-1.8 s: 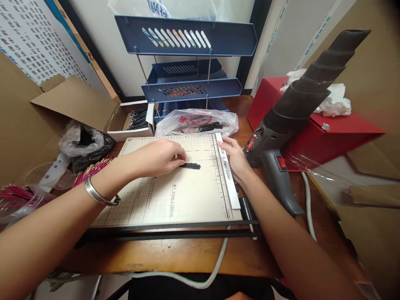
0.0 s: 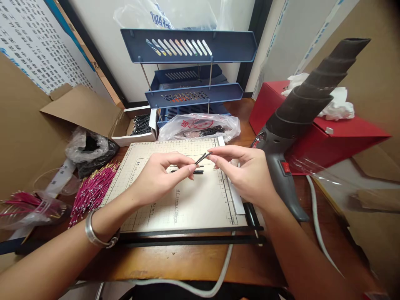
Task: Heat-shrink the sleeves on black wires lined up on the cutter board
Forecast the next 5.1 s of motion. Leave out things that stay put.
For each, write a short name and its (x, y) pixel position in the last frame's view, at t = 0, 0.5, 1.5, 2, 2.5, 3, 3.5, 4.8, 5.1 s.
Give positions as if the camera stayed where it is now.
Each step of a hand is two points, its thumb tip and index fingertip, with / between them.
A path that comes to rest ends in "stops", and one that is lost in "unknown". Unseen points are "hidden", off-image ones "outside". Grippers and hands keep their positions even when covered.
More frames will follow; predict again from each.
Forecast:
bunch of black wires: (194, 171) (194, 171) (194, 171) (194, 171) (187, 166) (170, 166) (140, 122) hidden hidden
left hand: (197, 165)/(195, 177) (200, 164)/(200, 176) (192, 162)/(191, 165) (192, 162)/(191, 165) (188, 170)/(190, 166) (159, 165)/(159, 173) (144, 134)/(134, 134) (211, 133)/(210, 132) (209, 131)/(210, 132)
right hand: (209, 156)/(206, 154) (204, 159)/(202, 153) (210, 151)/(210, 150) (212, 141)/(215, 141) (224, 137)/(225, 134) (228, 136)/(226, 136) stops

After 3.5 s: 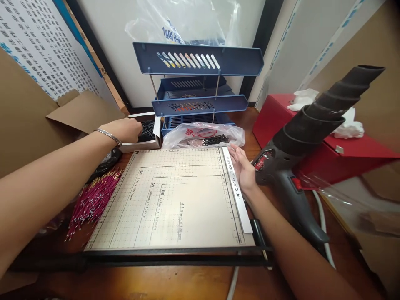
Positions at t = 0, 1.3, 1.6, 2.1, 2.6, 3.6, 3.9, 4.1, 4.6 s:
bunch of black wires: hidden (220, 138) (219, 137) (217, 137) (212, 171) (212, 177) stops
left hand: (148, 141)/(138, 140) (215, 141)/(214, 141) (214, 139)/(214, 141) (211, 137)/(213, 138) (205, 171)/(207, 174) (211, 174)/(209, 172) (209, 171)/(207, 173) (208, 170)/(207, 174) (203, 163)/(201, 167)
right hand: (236, 147)/(230, 146) (234, 147)/(230, 145) (235, 147)/(230, 145) (235, 147)/(231, 146) (228, 153)/(226, 146) (221, 167)/(222, 147) (222, 168)/(221, 146) (223, 169)/(221, 146) (225, 166)/(222, 146)

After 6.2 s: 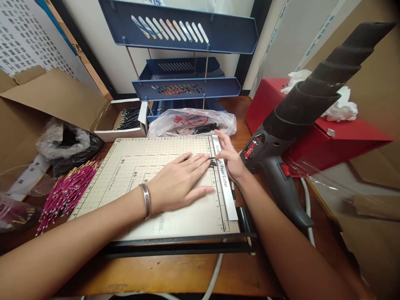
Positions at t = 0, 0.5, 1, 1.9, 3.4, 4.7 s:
left hand: (214, 189)/(211, 163) (218, 199)/(213, 164) (221, 200)/(216, 163) (215, 182)/(213, 157) (211, 185)/(209, 162) (212, 184)/(212, 163)
right hand: (215, 157)/(214, 132) (214, 155)/(215, 132) (215, 155)/(214, 132) (215, 158)/(211, 130) (207, 162)/(212, 126) (211, 157)/(211, 131)

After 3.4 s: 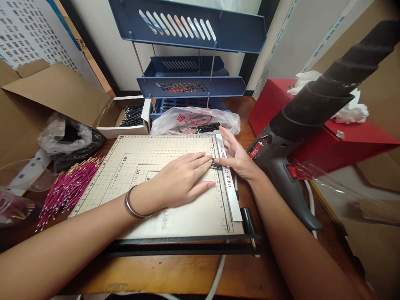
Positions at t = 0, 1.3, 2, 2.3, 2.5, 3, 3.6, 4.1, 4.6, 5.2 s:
bunch of black wires: (214, 165) (216, 164) (215, 164) (217, 165) (218, 166) (214, 166) (209, 165) (214, 165) (204, 161) (197, 162)
left hand: (215, 185)/(212, 162) (215, 184)/(215, 163) (222, 175)/(219, 154) (224, 182)/(217, 156) (223, 182)/(218, 158) (227, 186)/(221, 157) (213, 168)/(210, 150) (221, 191)/(211, 160) (209, 181)/(205, 158) (204, 153)/(201, 156)
right hand: (211, 162)/(215, 125) (214, 157)/(215, 130) (220, 150)/(218, 131) (218, 152)/(217, 131) (218, 151)/(216, 131) (216, 150)/(215, 131) (222, 145)/(218, 130) (220, 146)/(217, 131) (215, 151)/(217, 132) (206, 153)/(215, 130)

